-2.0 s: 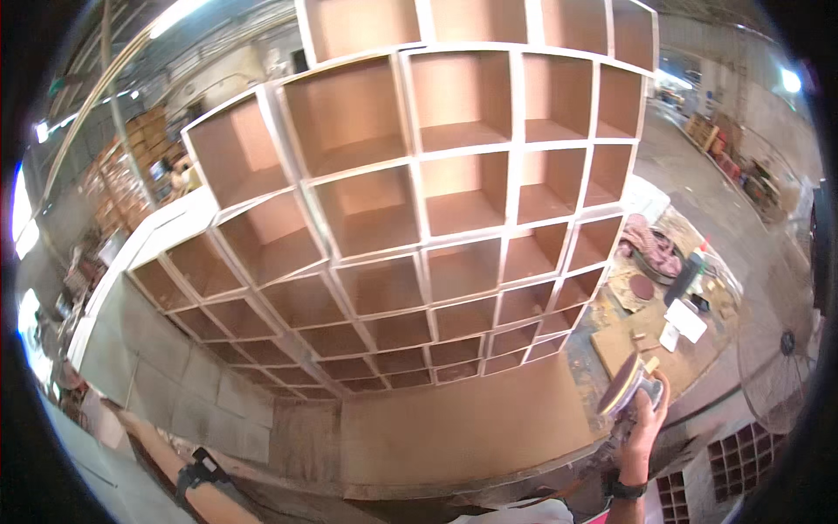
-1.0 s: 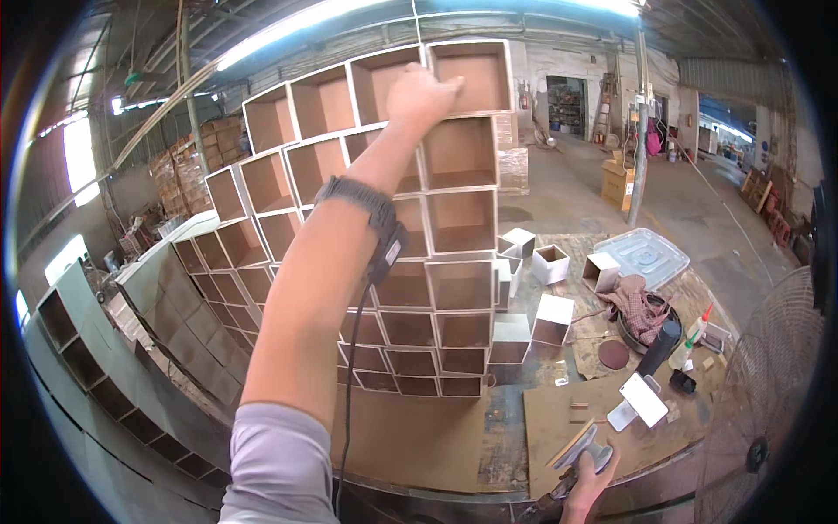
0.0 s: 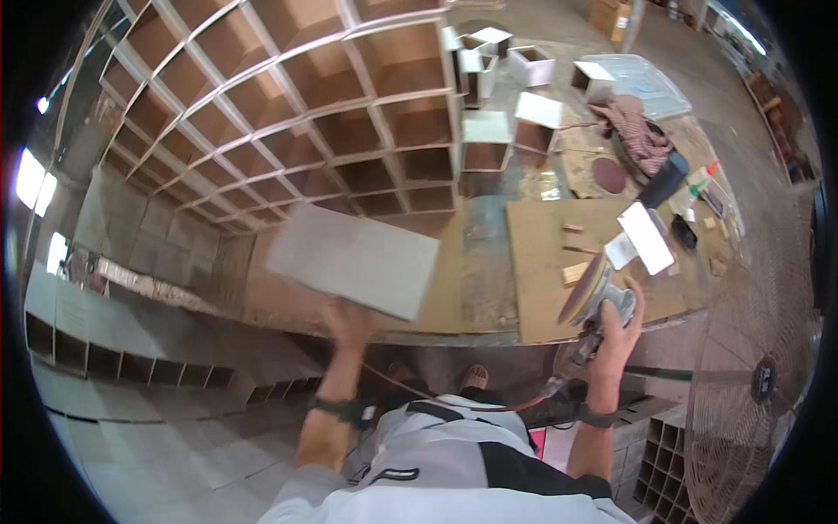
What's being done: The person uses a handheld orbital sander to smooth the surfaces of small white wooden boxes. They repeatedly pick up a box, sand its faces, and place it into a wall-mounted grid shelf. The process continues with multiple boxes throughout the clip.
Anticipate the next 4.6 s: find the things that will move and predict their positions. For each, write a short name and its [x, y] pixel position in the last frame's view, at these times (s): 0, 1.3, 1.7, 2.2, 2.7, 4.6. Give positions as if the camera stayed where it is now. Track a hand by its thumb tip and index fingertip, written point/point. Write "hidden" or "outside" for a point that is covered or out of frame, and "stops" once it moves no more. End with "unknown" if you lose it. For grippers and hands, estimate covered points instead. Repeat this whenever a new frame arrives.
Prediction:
handheld orbital sander: [598, 296] [346, 290] [353, 246] [402, 237] [402, 293] [442, 241]
white open wooden box: [314, 249] [403, 258] [414, 291] [416, 279] [403, 285] [373, 270]
white open wooden box: [394, 272] [483, 279] [474, 300] [478, 290] [464, 280] [435, 283]
left hand: [324, 298]/[333, 285] [445, 309]/[444, 289] [444, 309]/[442, 292] [441, 316]/[442, 298] [435, 310]/[427, 285] [416, 300]/[410, 282]
right hand: [608, 306]/[627, 281] [356, 282]/[345, 252] [354, 260]/[351, 230] [404, 242]/[404, 202] [404, 304]/[403, 274] [443, 245]/[447, 223]

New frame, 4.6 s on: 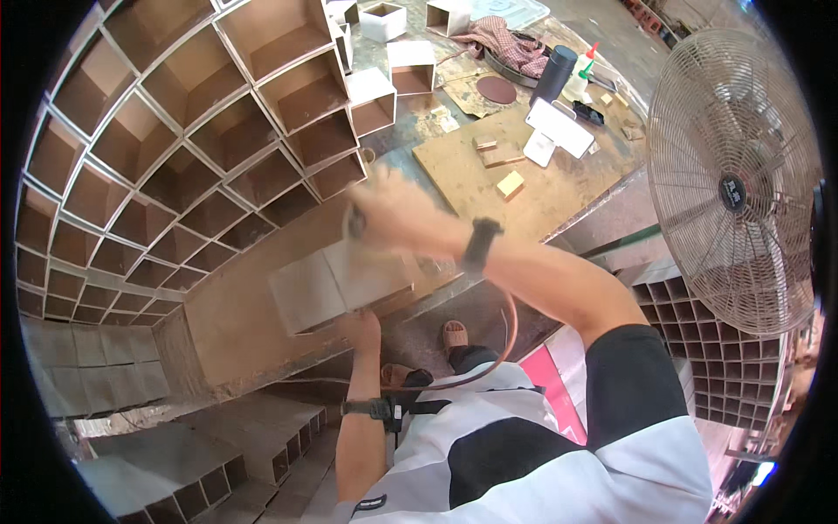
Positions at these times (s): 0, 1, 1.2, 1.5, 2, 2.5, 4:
handheld orbital sander: [363, 220] [471, 222] [419, 227] [309, 288] [282, 329] [274, 297] [350, 296]
white open wooden box: [306, 293] [319, 292] [318, 290] [317, 288] [323, 267] [339, 304] [327, 287]
white open wooden box: [372, 271] [381, 281] [379, 281] [383, 289] [401, 262] [404, 273] [379, 266]
left hand: [364, 298]/[348, 284] [336, 314]/[349, 296] [344, 329]/[339, 324] [367, 301]/[348, 289] [379, 302]/[361, 285] [373, 298]/[361, 283] [370, 303]/[352, 286]
right hand: [365, 223]/[358, 200] [476, 225]/[476, 178] [431, 233]/[419, 181] [323, 297]/[295, 256] [283, 327]/[272, 306] [274, 286]/[264, 268] [360, 307]/[339, 271]

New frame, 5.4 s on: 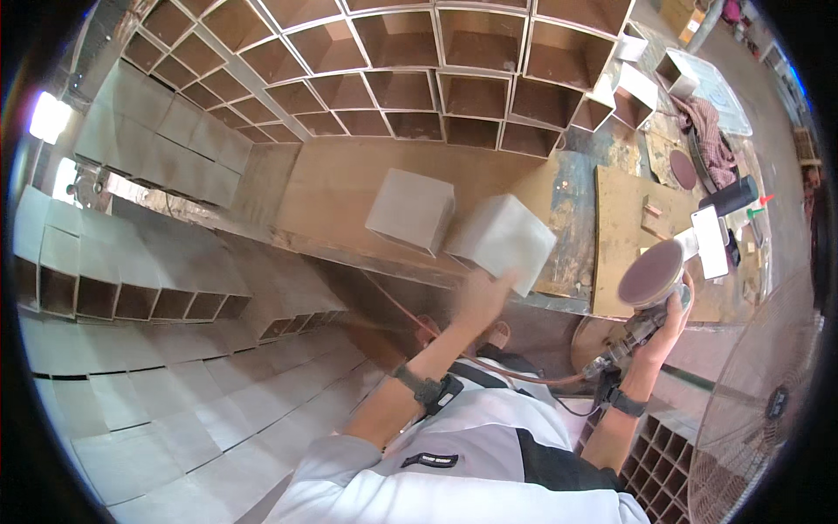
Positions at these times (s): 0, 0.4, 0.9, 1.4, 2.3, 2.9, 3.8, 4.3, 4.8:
handheld orbital sander: [659, 282] [665, 264] [588, 215] [419, 218] [384, 189] [424, 160] [498, 193] [599, 231] [637, 303]
white open wooden box: [411, 211] [411, 211] [419, 210] [415, 207] [431, 243] [410, 223] [408, 207] [398, 199] [391, 203]
white open wooden box: [505, 241] [480, 231] [484, 229] [487, 223] [519, 227] [498, 226] [475, 235] [464, 223] [457, 224]
left hand: [513, 273]/[511, 264] [507, 268]/[504, 256] [464, 253]/[447, 228] [468, 239]/[450, 215] [470, 259]/[465, 241] [458, 256]/[455, 233] [450, 243]/[446, 228] [429, 236]/[431, 226] [429, 246]/[427, 238]
right hand: [675, 294]/[680, 272] [683, 274]/[697, 244] [590, 227]/[604, 172] [430, 223]/[418, 183] [387, 197]/[382, 162] [410, 182]/[419, 159] [490, 198]/[507, 174] [601, 234]/[639, 206] [652, 310]/[656, 298]

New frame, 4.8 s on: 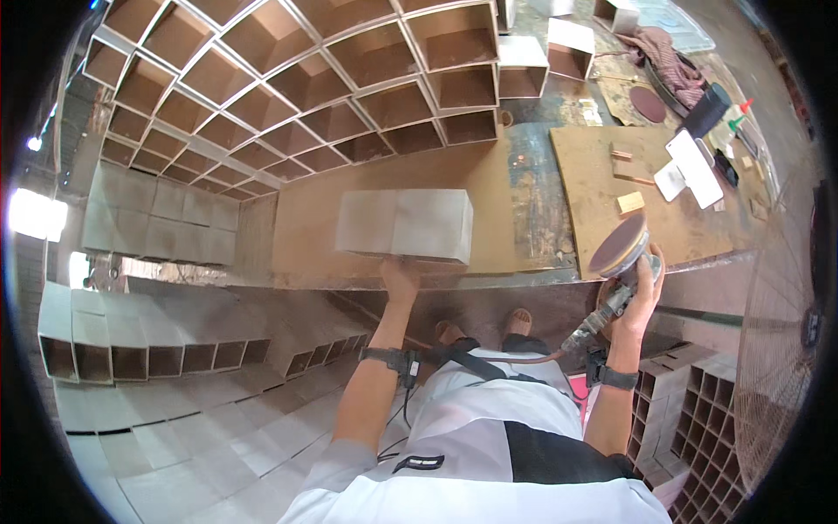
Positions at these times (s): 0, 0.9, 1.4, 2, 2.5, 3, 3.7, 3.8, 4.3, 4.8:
handheld orbital sander: [626, 255] [603, 224] [381, 194] [336, 241] [343, 203] [353, 170] [391, 256] [403, 216] [389, 257] [410, 219]
white open wooden box: [368, 224] [366, 224] [384, 218] [392, 197] [396, 235] [409, 225] [391, 223] stops
white open wooden box: [432, 227] [425, 225] [440, 227] [464, 216] [449, 241] [463, 234] [442, 226] [443, 240] [447, 221] [440, 241]
left hand: [411, 254]/[407, 247] [386, 239]/[399, 226] [425, 244]/[417, 228] [433, 248]/[429, 233] [431, 241]/[421, 222] [437, 256]/[432, 246] [425, 248]/[417, 229] stops
right hand: [642, 259]/[648, 245] [621, 228]/[628, 203] [387, 194]/[370, 145] [343, 241]/[329, 215] [345, 207]/[338, 178] [351, 183]/[349, 152] [397, 250]/[394, 211] [405, 227]/[401, 190] [394, 258]/[391, 225] [413, 227]/[409, 196]

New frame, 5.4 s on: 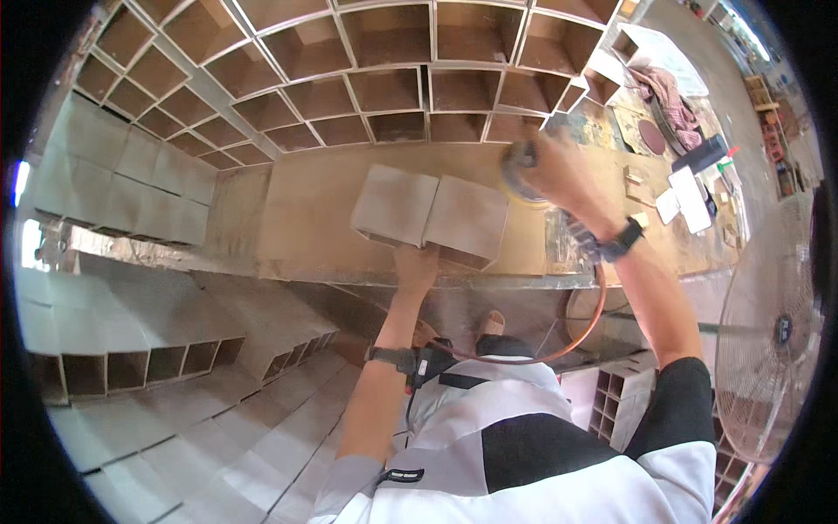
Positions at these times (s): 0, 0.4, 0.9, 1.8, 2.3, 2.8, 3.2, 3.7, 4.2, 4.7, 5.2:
handheld orbital sander: [526, 173] [634, 228] [627, 235] [604, 207] [605, 202] [614, 221] [608, 239] [614, 243] [620, 246] [578, 236] [601, 223]
white open wooden box: [394, 206] [389, 211] [406, 211] [310, 286] [159, 265] [191, 192] [201, 187] [192, 181] [200, 182] [220, 166] [220, 166]
white open wooden box: [466, 223] [455, 224] [449, 225] [359, 232] [238, 236] [244, 187] [250, 185] [237, 179] [243, 180] [253, 169] [253, 169]
left hand: [438, 244]/[431, 231] [377, 237]/[368, 214] [419, 249]/[410, 232] [309, 275]/[306, 246] [221, 259]/[218, 247] [232, 208]/[231, 201] [236, 211]/[231, 204] [232, 205]/[225, 195] [236, 205]/[230, 202] [234, 220]/[225, 215] [172, 27]/[163, 17]
right hand: [519, 168]/[526, 136] [659, 234]/[646, 218] [638, 249]/[621, 239] [617, 218]/[598, 216] [623, 213]/[603, 209] [633, 238]/[613, 230] [631, 253]/[613, 245] unknown

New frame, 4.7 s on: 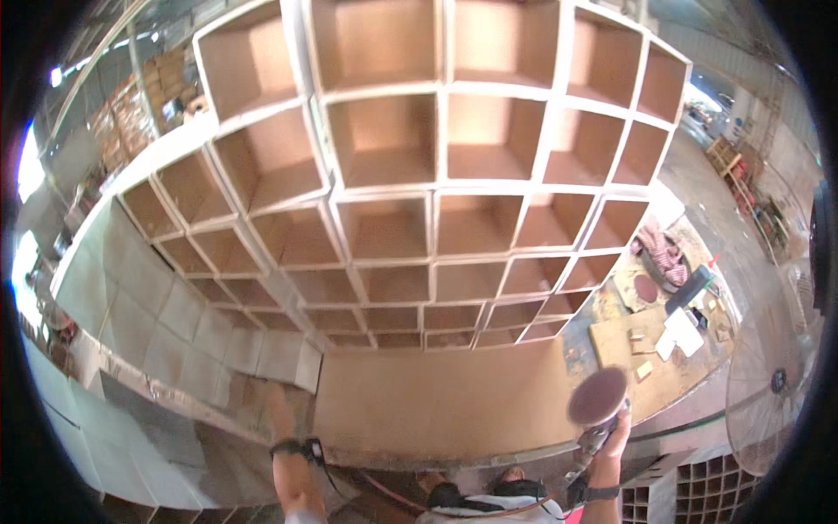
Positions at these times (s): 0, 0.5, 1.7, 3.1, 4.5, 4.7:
handheld orbital sander: [598, 402] [614, 384] [642, 391] [493, 387] [571, 396] [565, 396]
pair of white open wooden boxes: hidden outside hidden [499, 424] [511, 422] [511, 419]
left hand: [267, 394]/[256, 386] [276, 249]/[256, 221] unknown
right hand: [626, 410]/[610, 396] [639, 385]/[620, 377] [659, 389]/[642, 386] [489, 417]/[484, 398] [569, 422]/[565, 395] [565, 413]/[564, 384]

